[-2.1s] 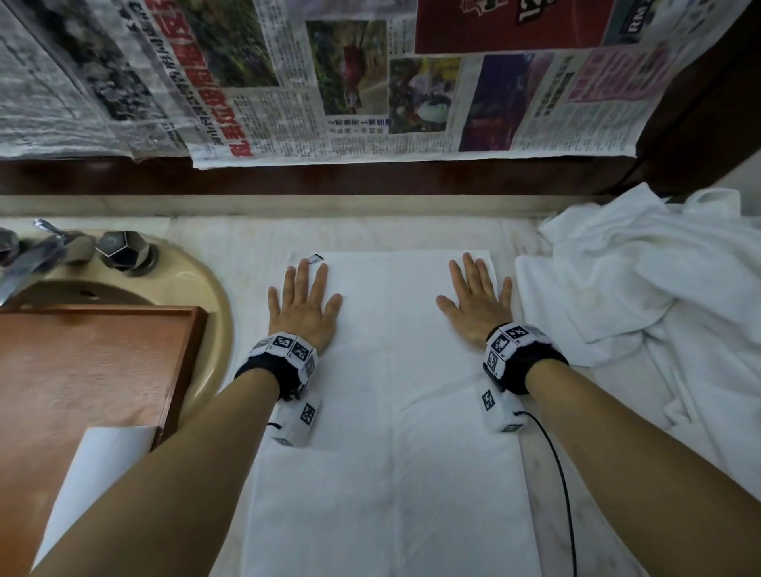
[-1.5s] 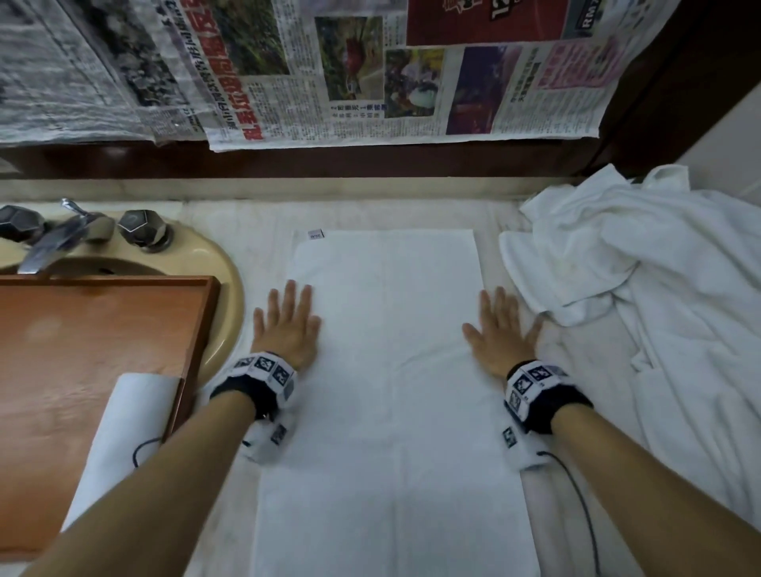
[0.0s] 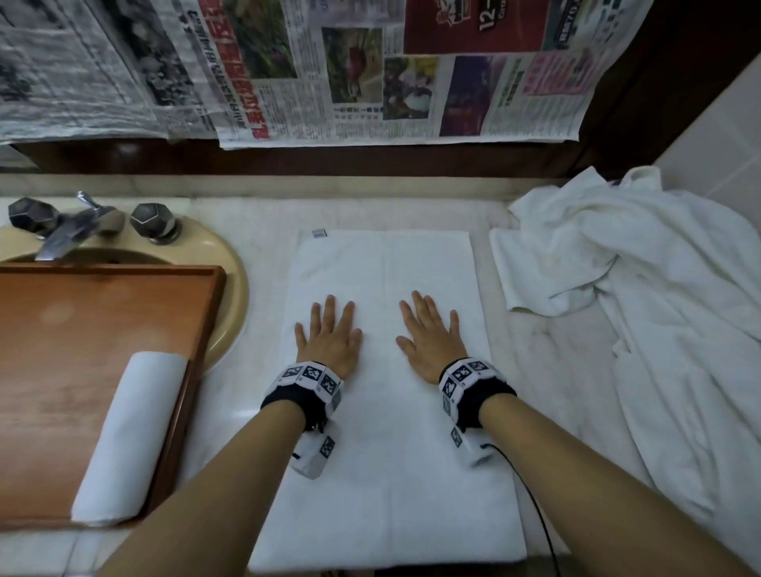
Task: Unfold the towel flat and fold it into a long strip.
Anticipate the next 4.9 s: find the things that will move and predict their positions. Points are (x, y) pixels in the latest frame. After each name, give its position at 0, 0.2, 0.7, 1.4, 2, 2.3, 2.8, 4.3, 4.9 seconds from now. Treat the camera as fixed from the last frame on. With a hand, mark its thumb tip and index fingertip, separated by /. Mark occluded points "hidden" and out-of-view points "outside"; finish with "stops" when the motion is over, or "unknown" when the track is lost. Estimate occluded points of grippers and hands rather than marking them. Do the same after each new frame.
white hand towel: (386, 387) (387, 390) (390, 384) (368, 379) (327, 381) (332, 379) (333, 376) (335, 380) (324, 410)
left hand: (358, 334)/(351, 307) (328, 306)/(311, 280) (324, 302)/(304, 274) (414, 307)/(392, 323) (292, 316)/(272, 342) (283, 309)/(283, 328) (279, 301)/(280, 314) (339, 426)/(361, 413) (313, 483)/(330, 480)
right hand: (400, 340)/(404, 307) (426, 288)/(434, 261) (449, 235)/(454, 239) (403, 206)/(400, 214) (306, 224)/(315, 229) (329, 241)/(323, 241) (332, 230)/(332, 233) (358, 403)/(362, 347) (360, 457)/(362, 382)

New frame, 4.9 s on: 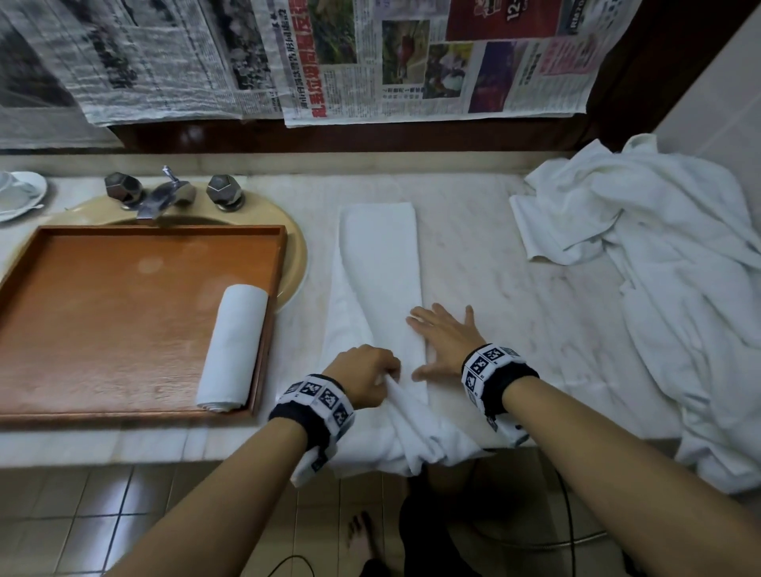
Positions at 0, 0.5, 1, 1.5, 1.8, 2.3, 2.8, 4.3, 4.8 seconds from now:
white hand towel: (383, 333) (382, 338) (379, 339) (380, 355) (378, 348) (377, 344) (379, 339) (382, 321) (379, 330)
left hand: (381, 385)/(394, 384) (375, 432)/(385, 426) (346, 443)/(367, 449) (349, 467)/(355, 475) (352, 466)/(328, 446) (328, 455)/(326, 450) (326, 450)/(320, 459) (327, 381)/(317, 393) (352, 316)/(323, 301)
right hand: (413, 373)/(410, 317) (418, 376)/(406, 329) (428, 369)/(416, 346) (413, 399)/(417, 352) (415, 400)/(419, 351) (367, 394)/(337, 379) (341, 363)/(334, 368) (329, 330)/(320, 327) (393, 319)/(403, 287)

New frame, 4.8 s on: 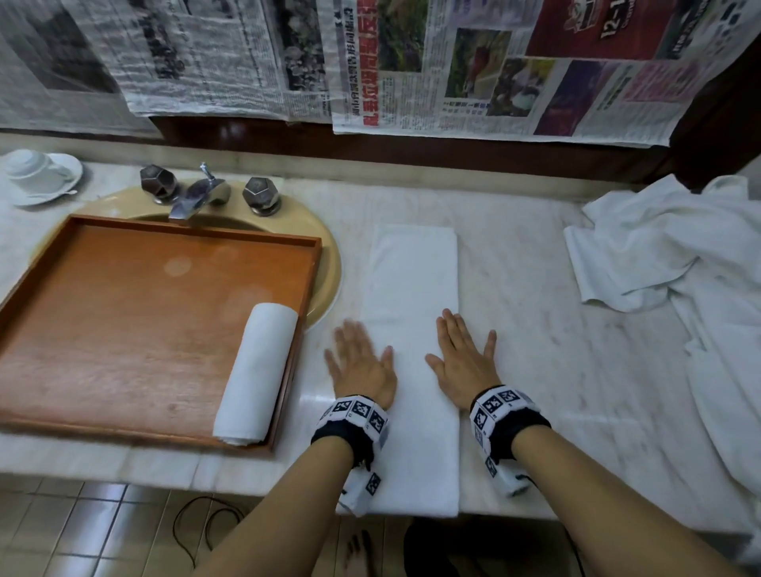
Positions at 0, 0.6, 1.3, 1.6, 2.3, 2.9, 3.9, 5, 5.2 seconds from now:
white hand towel: (411, 363) (408, 363) (429, 323) (426, 320) (430, 342) (429, 351) (431, 318) (434, 337) (434, 335)
left hand: (385, 346)/(354, 324) (419, 287)/(406, 263) (412, 277)/(416, 249) (413, 238)/(415, 213) (420, 313)/(411, 284) (367, 377)/(358, 344) (408, 343)/(404, 308) (336, 430)/(345, 420) (357, 444)/(356, 455)
right hand: (429, 353)/(442, 318) (427, 343)/(447, 298) (454, 280)/(467, 254) (454, 241)/(462, 219) (455, 333)/(463, 300) (485, 384)/(504, 352) (445, 352)/(455, 317) (427, 469)/(428, 446) (432, 455)/(431, 450)

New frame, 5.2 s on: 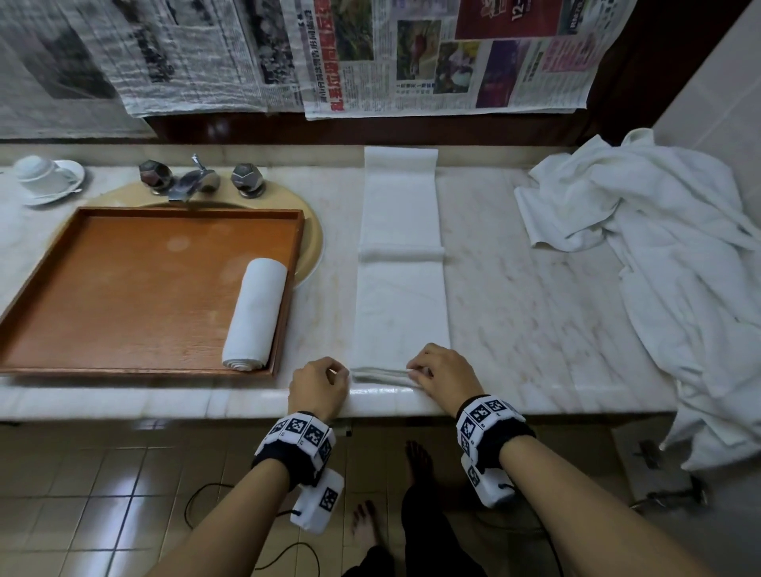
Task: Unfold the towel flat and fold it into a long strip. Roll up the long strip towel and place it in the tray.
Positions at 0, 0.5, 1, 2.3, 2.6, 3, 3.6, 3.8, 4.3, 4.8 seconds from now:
left hand: (344, 369)/(345, 377) (357, 377)/(354, 379) (353, 376)/(353, 381) (405, 306)/(389, 284) (421, 281)/(412, 260) (420, 266)/(411, 247) (386, 258)/(382, 234) (397, 297)/(399, 270) (369, 343)/(366, 312) (359, 357)/(364, 334)
right hand: (409, 371)/(408, 369) (422, 372)/(417, 370) (429, 371)/(420, 368) (439, 314)/(426, 301) (426, 300)/(428, 272) (426, 300)/(432, 265) (421, 264)/(429, 239) (415, 305)/(416, 274) (438, 348)/(449, 316) (432, 359)/(440, 326)

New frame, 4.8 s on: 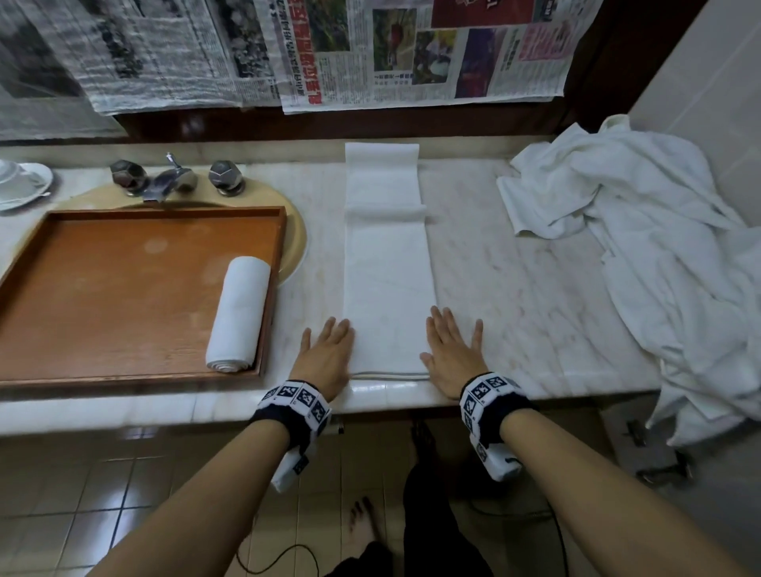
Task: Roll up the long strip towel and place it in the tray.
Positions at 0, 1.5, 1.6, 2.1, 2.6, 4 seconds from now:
left hand: (348, 353)/(352, 330) (353, 355)/(358, 354) (352, 359)/(359, 364) (362, 362)/(356, 360) (362, 359)/(361, 351) (353, 351)/(366, 346)
right hand: (421, 352)/(429, 319) (437, 355)/(433, 358) (427, 358)/(429, 363) (431, 360)/(429, 360) (439, 348)/(432, 348) (432, 351)/(429, 348)

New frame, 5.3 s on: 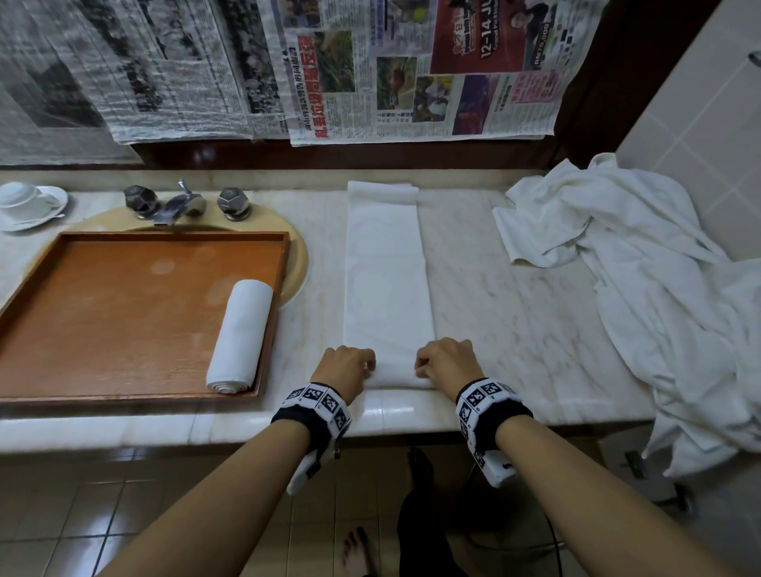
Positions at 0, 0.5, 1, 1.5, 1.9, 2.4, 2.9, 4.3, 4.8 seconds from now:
white hand towel: (388, 290) (389, 289) (387, 292) (387, 290) (387, 290) (388, 291) (387, 291) (385, 295) (385, 305)
left hand: (361, 368)/(371, 365) (375, 374)/(375, 367) (372, 377)/(379, 362) (385, 369)/(378, 369) (363, 386)/(371, 382) (368, 394)/(379, 387) (375, 389)/(385, 373) (368, 366)/(383, 354) (373, 378)/(388, 358)
right hand: (420, 369)/(420, 372) (421, 391)/(410, 379) (416, 375)/(406, 366) (412, 398)/(404, 383) (402, 384)/(391, 364) (407, 393)/(395, 370) (413, 375)/(388, 358) (411, 370)/(396, 359) (408, 385)/(397, 365)

